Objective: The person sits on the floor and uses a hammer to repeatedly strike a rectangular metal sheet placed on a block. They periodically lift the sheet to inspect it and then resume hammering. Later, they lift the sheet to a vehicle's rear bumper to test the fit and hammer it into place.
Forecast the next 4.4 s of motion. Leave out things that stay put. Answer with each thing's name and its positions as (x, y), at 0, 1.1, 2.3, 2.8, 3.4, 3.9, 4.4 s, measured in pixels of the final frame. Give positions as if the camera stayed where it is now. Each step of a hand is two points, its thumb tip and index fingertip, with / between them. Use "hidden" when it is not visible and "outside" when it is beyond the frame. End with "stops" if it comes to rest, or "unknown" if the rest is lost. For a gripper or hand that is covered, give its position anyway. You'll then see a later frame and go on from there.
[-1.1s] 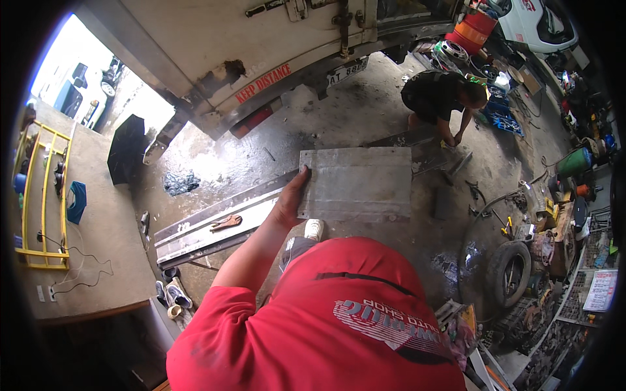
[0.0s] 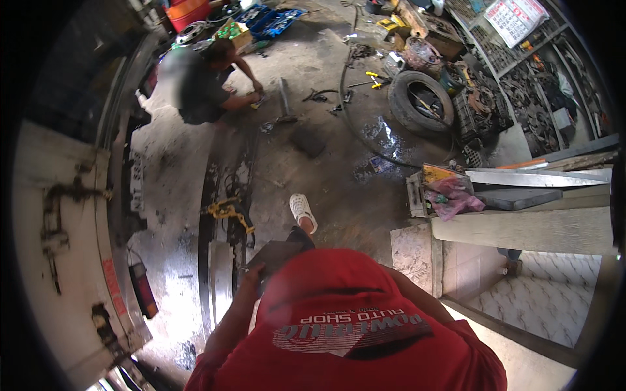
rectangular metal sheet: (276, 257) (293, 195) (314, 142) (305, 144) (307, 150) (307, 140) (308, 145)
wooden-handled hammer: hidden (412, 162) (327, 135) (327, 138) (314, 133) (316, 131) (314, 140)
left hand: (261, 263)/(266, 265) (294, 206)/(295, 215) (306, 147)/(305, 150) (296, 147)/(292, 148) (304, 156)/(298, 161) (301, 146)/(288, 150) (304, 156)/(302, 165)
right hand: (357, 274)/(360, 270) (400, 161)/(394, 169) (321, 135)/(319, 131) (321, 137)/(320, 135) (320, 138)/(319, 136) (321, 133)/(323, 131) (323, 140)/(322, 138)

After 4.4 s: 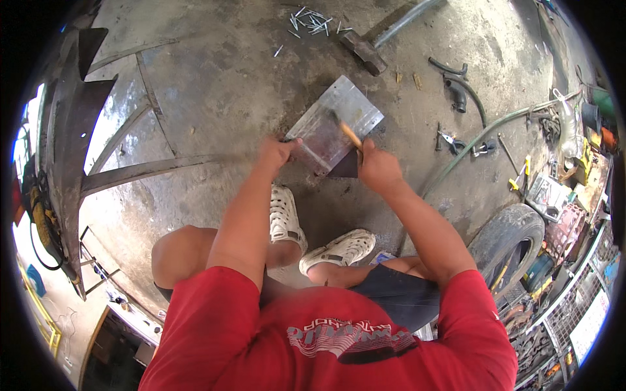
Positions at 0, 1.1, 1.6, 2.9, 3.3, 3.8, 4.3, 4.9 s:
wooden-handled hammer: (350, 135) (352, 138) (354, 129) (337, 151) (340, 130) (341, 142) (336, 150) (343, 118)
left hand: (303, 139)/(288, 144) (307, 139)/(290, 147) (303, 143)/(285, 143) (311, 161)/(296, 175) (309, 164)/(293, 175) (312, 165)/(294, 177) (319, 168)/(301, 178) (327, 166)/(300, 173)
right hand: (363, 157)/(367, 151) (351, 160)/(361, 156) (360, 151)/(364, 146) (354, 163)/(359, 154) (349, 153)/(354, 144) (352, 159)/(353, 149) (350, 159)/(351, 145) (350, 147)/(354, 139)

